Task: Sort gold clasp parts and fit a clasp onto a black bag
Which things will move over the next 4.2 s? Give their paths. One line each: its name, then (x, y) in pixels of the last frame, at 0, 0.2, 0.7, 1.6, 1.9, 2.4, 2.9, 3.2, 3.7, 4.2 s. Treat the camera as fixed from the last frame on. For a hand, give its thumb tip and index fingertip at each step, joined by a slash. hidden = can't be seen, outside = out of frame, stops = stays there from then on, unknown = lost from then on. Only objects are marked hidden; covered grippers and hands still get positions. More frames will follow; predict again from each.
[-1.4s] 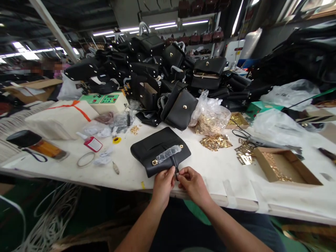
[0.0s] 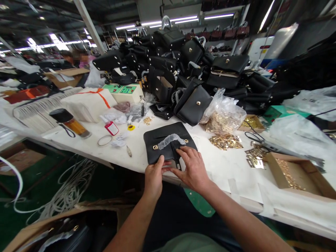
black leather flap handbag: (170, 145) (169, 145) (168, 142) (164, 133) (170, 136) (171, 134) (170, 137) stops
gold clasp plate: hidden hidden hidden hidden hidden hidden hidden hidden (228, 141) (204, 148)
left hand: (164, 156)/(165, 157) (165, 155)/(165, 154) (165, 153)/(170, 156) (187, 133)/(192, 129) (182, 162)/(183, 149) (172, 150)/(177, 146) (180, 153)/(182, 150) (183, 149)/(183, 147) (182, 151)/(184, 148) (180, 148)/(180, 148)
right hand: (172, 168)/(177, 151) (173, 169)/(177, 151) (192, 166)/(192, 156) (185, 141)/(183, 144) (186, 144)/(185, 147) (181, 143)/(176, 149) (200, 155)/(198, 158) (225, 148)/(225, 147) (225, 142)/(226, 141) (206, 147)/(207, 148)

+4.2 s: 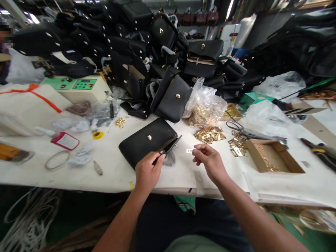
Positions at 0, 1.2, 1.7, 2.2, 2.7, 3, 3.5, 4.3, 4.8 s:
gold clasp plate: (190, 151) (160, 150) (161, 149) (160, 151) (160, 153) (160, 153) (165, 157) stops
left hand: (163, 157)/(163, 157) (159, 154)/(160, 162) (159, 154)/(165, 156) (159, 156)/(158, 163) (165, 161)/(163, 159) (163, 158)/(161, 162) (164, 161)/(165, 162) (166, 160)/(165, 160) (162, 155)/(166, 155)
right hand: (193, 150)/(194, 150) (163, 149)/(162, 148) (162, 146)/(162, 146) (162, 149)/(158, 149) (161, 149)/(157, 149) (160, 152)/(158, 143) (167, 160)/(166, 160) (169, 160)/(167, 157) (170, 159)/(168, 157)

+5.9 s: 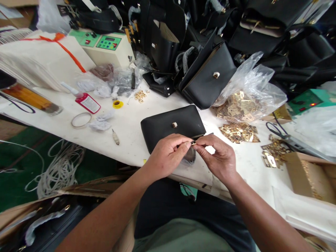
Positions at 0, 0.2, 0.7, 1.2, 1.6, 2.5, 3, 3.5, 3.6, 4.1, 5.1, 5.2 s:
black leather flap handbag: (173, 130) (173, 129) (174, 129) (175, 129) (176, 131) (178, 136) stops
gold clasp plate: (193, 143) (194, 146) (196, 153) (196, 155) (195, 160) (196, 170) (197, 174) (197, 174) (196, 174) (197, 176) (196, 170) (196, 170)
left hand: (191, 145)/(195, 145) (193, 151)/(196, 146) (194, 156)/(197, 151) (189, 159)/(195, 156) (187, 163)/(193, 162) (190, 170)/(191, 174) (196, 169)/(193, 178) (198, 171)/(194, 178) (197, 170)/(194, 179) (197, 170)/(194, 177) (198, 170)/(195, 174) (197, 171)/(195, 174)
right hand: (196, 148)/(197, 147) (196, 149)/(198, 144) (200, 155)/(200, 154) (201, 157)/(198, 154) (199, 165)/(200, 161) (199, 174)/(199, 184) (201, 178)/(200, 188) (199, 178)/(198, 187) (199, 178)/(198, 187) (201, 178)/(197, 187) (198, 168)/(198, 171) (197, 169)/(198, 170)

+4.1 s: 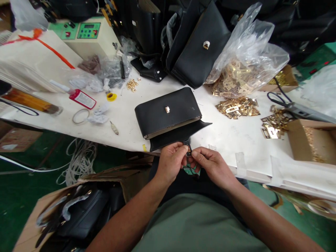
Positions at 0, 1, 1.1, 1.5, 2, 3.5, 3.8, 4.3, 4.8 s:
gold clasp plate: (189, 152) (189, 147) (189, 147) (188, 146) (190, 149) (182, 123) (179, 122) (176, 119) (176, 119)
left hand: (188, 146)/(188, 154) (190, 147)/(189, 151) (189, 147)/(188, 151) (189, 146)/(190, 149) (190, 148)/(190, 151) (184, 126)/(183, 127) (184, 125)/(182, 126) (181, 122)/(179, 124) (179, 126)/(178, 124)
right hand: (193, 153)/(191, 162) (190, 145)/(191, 148) (190, 146)/(191, 147) (193, 138)/(190, 145) (190, 145)/(189, 144) (182, 122)/(179, 124) (180, 118)/(177, 122) (181, 126)/(174, 118) (180, 124)/(176, 116)

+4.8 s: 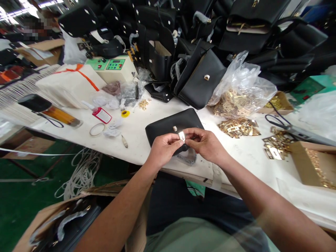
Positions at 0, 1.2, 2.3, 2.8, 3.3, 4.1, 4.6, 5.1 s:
gold clasp plate: (182, 137) (197, 158) (196, 160) (195, 164) (197, 166) (198, 168) (198, 167) (194, 161)
left hand: (185, 143)/(183, 141) (192, 159)/(195, 162) (192, 160)/(195, 159) (192, 166)/(190, 166) unknown
right hand: (185, 142)/(182, 134) (199, 159)/(198, 165) (198, 164)/(198, 165) (196, 168)/(199, 171) (197, 168)/(200, 171) (201, 172)/(201, 174) (201, 170)/(201, 174) (197, 163)/(196, 168)

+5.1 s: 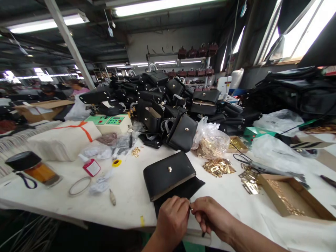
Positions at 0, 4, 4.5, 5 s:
gold clasp plate: (190, 206) hidden hidden (188, 198)
right hand: (193, 207)/(193, 215) (205, 107)/(204, 107) (206, 107)/(206, 105) (210, 118)/(210, 115)

